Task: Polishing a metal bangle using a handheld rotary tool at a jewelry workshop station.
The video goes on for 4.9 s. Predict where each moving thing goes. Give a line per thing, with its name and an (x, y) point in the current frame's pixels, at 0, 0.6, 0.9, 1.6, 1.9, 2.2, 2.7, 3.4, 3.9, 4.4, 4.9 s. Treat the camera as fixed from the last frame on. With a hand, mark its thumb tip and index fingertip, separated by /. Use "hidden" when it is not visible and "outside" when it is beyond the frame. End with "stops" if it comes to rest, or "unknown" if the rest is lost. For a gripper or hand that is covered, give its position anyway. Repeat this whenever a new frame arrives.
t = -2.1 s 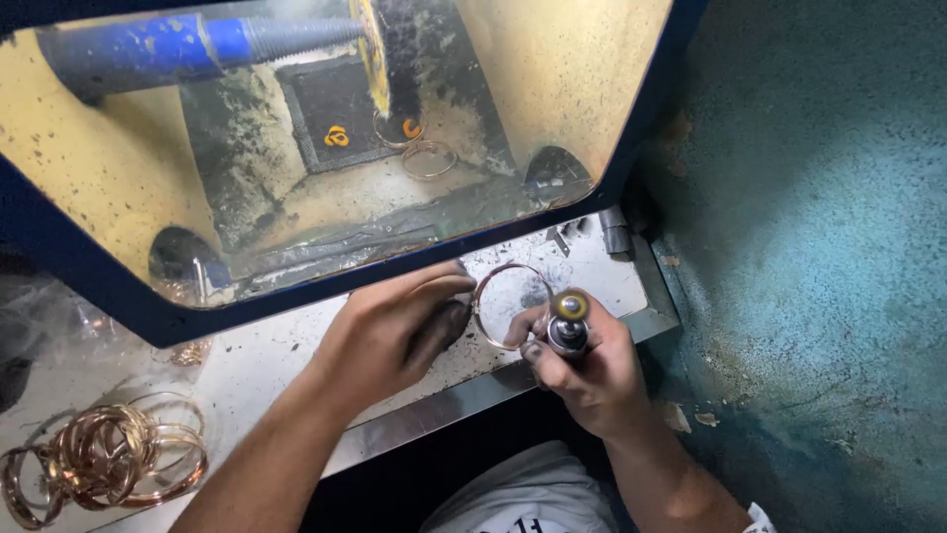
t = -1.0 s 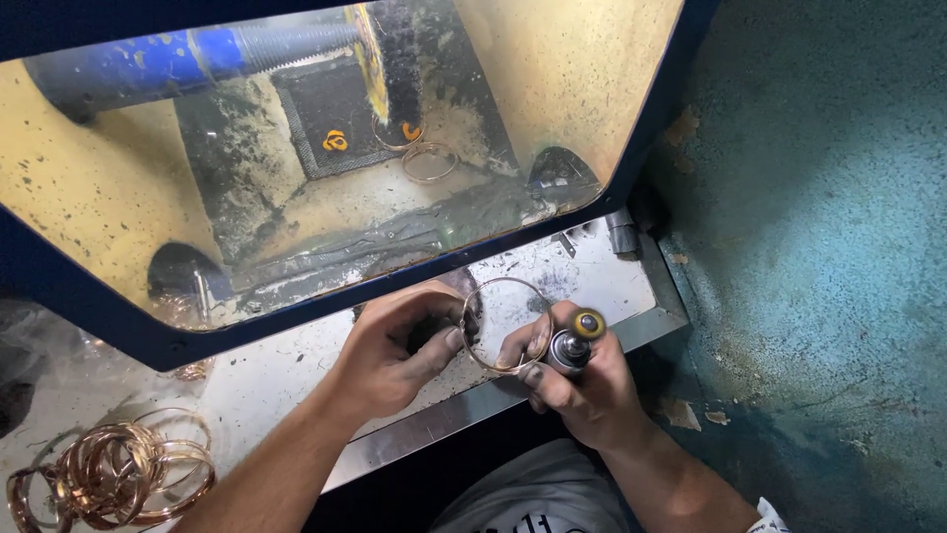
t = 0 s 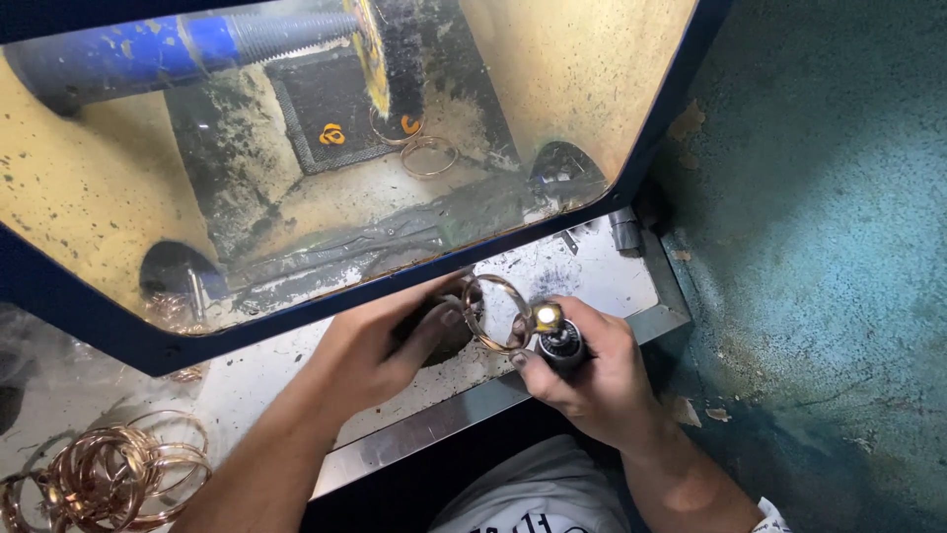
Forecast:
grey handheld rotary tool: (559, 343) (515, 338) (550, 317) (520, 304) (519, 304) (519, 303) (520, 301) (572, 260) stops
rose-gold bangle: (496, 312) (464, 322) (466, 316) (464, 308) (466, 306) (467, 305) (468, 306) (463, 317) (404, 388) hidden hidden
left hand: (448, 318)/(464, 276) (451, 303)/(462, 282) (460, 288)/(455, 284) (450, 281)/(443, 286) (451, 280)/(444, 283) (451, 281)/(445, 284) (442, 282)/(430, 278) (486, 360)/(482, 275) (394, 415)/(426, 357) (160, 532)/(67, 444) (383, 261)/(410, 270)
right hand: (526, 360)/(526, 341) (479, 361)/(490, 313) (524, 323)/(555, 292) (491, 316)/(503, 287) (488, 320)/(503, 288) (493, 311)/(507, 284) (499, 305)/(509, 279) (552, 254)/(576, 237) (553, 257)/(565, 239) (544, 262)/(561, 242) (546, 256)/(564, 234)

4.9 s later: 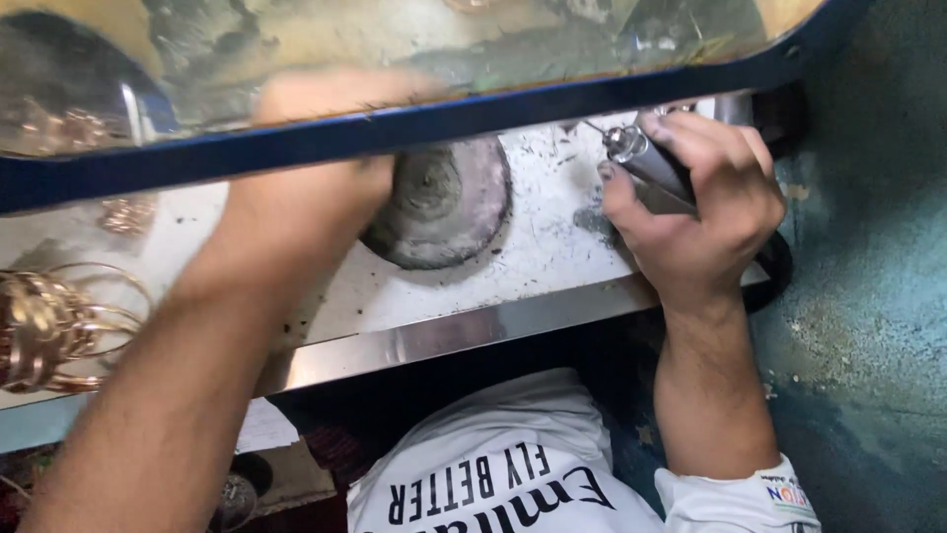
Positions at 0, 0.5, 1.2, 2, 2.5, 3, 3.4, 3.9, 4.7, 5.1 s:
grey handheld rotary tool: (651, 164) (652, 152) (658, 169) (595, 160) (590, 158) (613, 171) (610, 179) (614, 178) (635, 169) (659, 164)
rose-gold bangle: hidden hidden (483, 181) (501, 160) (500, 166) (493, 188) (513, 181) (525, 179) (544, 169) (543, 170)
left hand: (390, 119)/(428, 140) (451, 43)/(453, 7) (493, 237)/(504, 140) (523, 212)/(512, 104) (519, 217)/(511, 102) (500, 215)/(506, 139) (489, 233)/(549, 136) (499, 235)/(556, 133) (519, 239)/(570, 158) (521, 240)/(569, 143)
right hand: (622, 157)/(660, 126) (622, 143)/(663, 111) (620, 163)/(659, 130) (575, 171)/(607, 133) (578, 168)/(603, 130) (597, 186)/(624, 137) (565, 196)/(633, 132) (578, 191)/(632, 139) (604, 180)/(662, 131) (643, 172)/(683, 130)

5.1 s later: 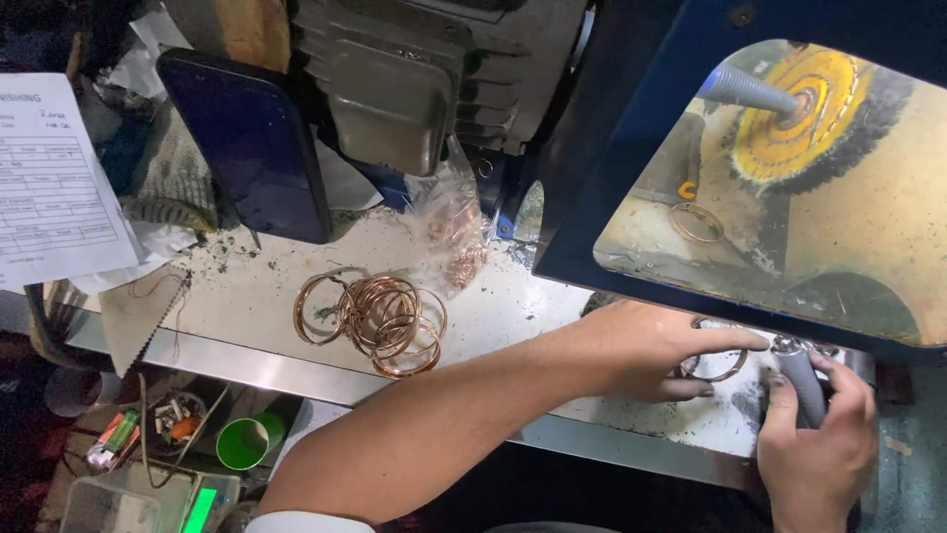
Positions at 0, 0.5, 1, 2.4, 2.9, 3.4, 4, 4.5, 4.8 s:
grey handheld rotary tool: (800, 381) (785, 395) (752, 377) (750, 380) (752, 378) (751, 383) (758, 379) (753, 385) (754, 388)
left hand: (706, 393)/(762, 344) (694, 386)/(739, 336) (706, 395)/(740, 344) (694, 396)/(754, 336) (695, 394)/(748, 344) (707, 388)/(756, 346) (688, 394)/(749, 351) (694, 396)/(744, 362) (686, 389)/(746, 365)
right hand: (784, 381)/(826, 364) (771, 388)/(799, 376) (733, 378)/(747, 355) (719, 374)/(747, 362) (714, 367)/(747, 356) (717, 375)/(744, 362) (720, 369)/(743, 353) (714, 375)/(741, 360) (717, 376)/(737, 365)

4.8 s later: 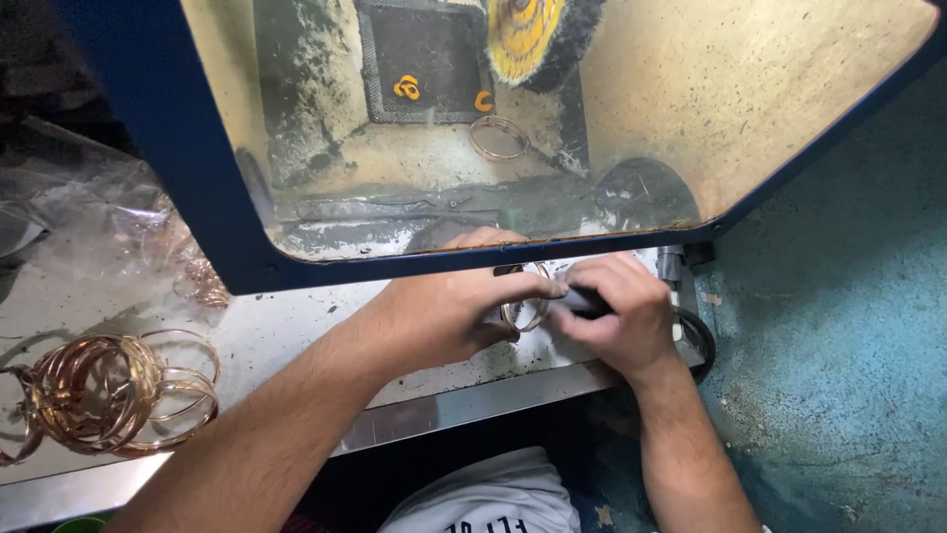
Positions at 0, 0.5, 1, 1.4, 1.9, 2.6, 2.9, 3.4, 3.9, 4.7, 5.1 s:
grey handheld rotary tool: (582, 301) (590, 289) (581, 302) (583, 311) (581, 314) (581, 315) (579, 301) (581, 305) (639, 291) (608, 296) (581, 297)
left hand: (517, 329)/(558, 291) (517, 331)/(560, 261) (509, 331)/(551, 272) (507, 338)/(548, 282) (511, 336)/(548, 286) (511, 334)/(552, 280) (509, 320)/(548, 282) (520, 325)/(554, 282) (519, 314)/(535, 252) (524, 331)/(551, 261) (511, 322)/(538, 262)
right hand: (549, 300)/(563, 284) (567, 289)/(578, 268) (562, 303)/(566, 286) (559, 318)/(564, 294) (548, 319)/(569, 293) (561, 311)/(562, 294) (559, 300)/(564, 287) (562, 305)/(564, 292) (624, 295)/(645, 268) (585, 300)/(608, 273) (554, 300)/(567, 279)

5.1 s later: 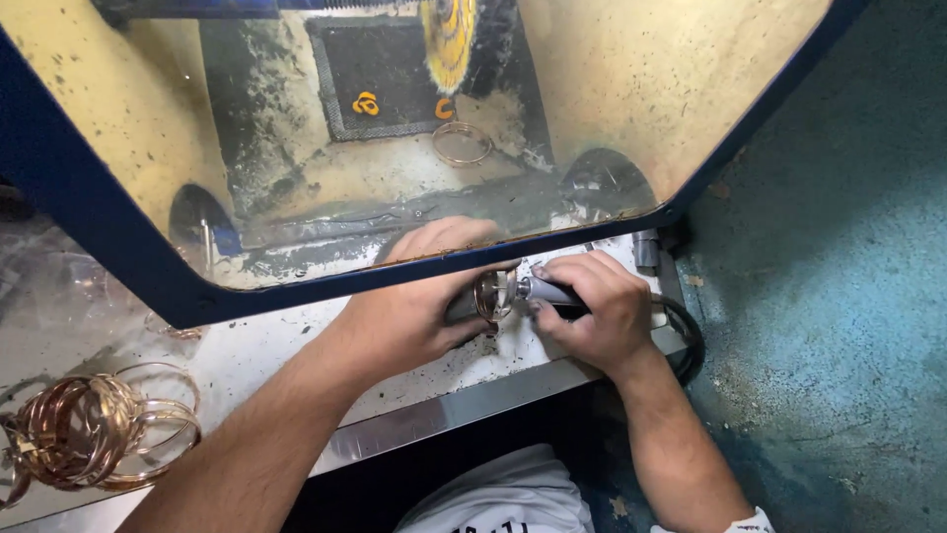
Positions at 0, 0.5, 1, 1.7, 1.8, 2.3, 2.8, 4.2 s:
left hand: (485, 324)/(503, 263) (488, 331)/(512, 279) (490, 335)/(517, 272) (494, 332)/(514, 273) (496, 330)/(516, 275) (493, 328)/(517, 278) (492, 344)/(509, 258) (490, 328)/(510, 288)

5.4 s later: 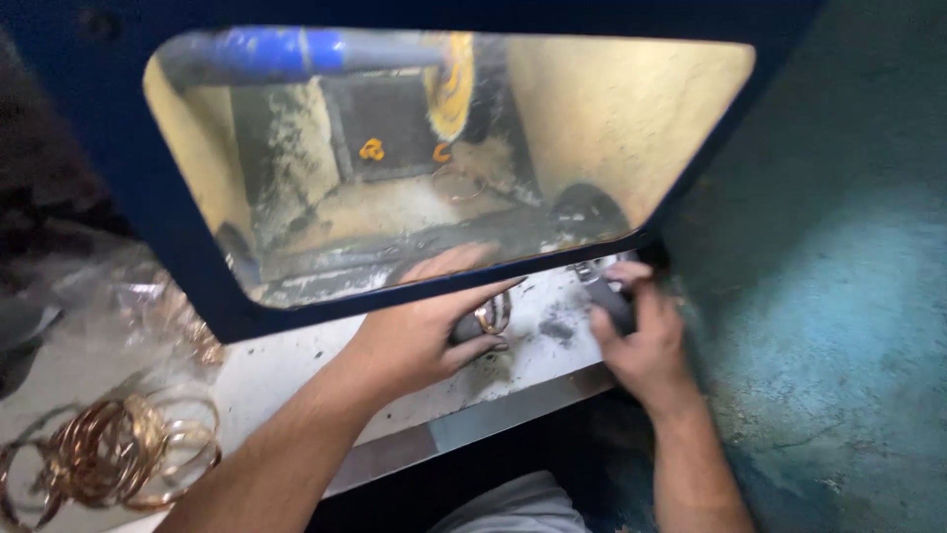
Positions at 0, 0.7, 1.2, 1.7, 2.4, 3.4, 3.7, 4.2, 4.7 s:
grey handheld rotary tool: (610, 301) (555, 296) (569, 313) (550, 306) (546, 305) (547, 315) (551, 305) (553, 305) (547, 310)
left hand: (497, 343)/(505, 278) (501, 328)/(500, 250) (504, 340)/(513, 283) (491, 341)/(511, 291) stops
right hand: (593, 306)/(610, 276) (544, 310)/(562, 281) (560, 312)/(567, 293) (522, 312)/(539, 295) (535, 313)/(544, 291) (529, 322)/(538, 307) (533, 308)/(546, 292) (532, 309)/(546, 289) (530, 312)/(541, 296)

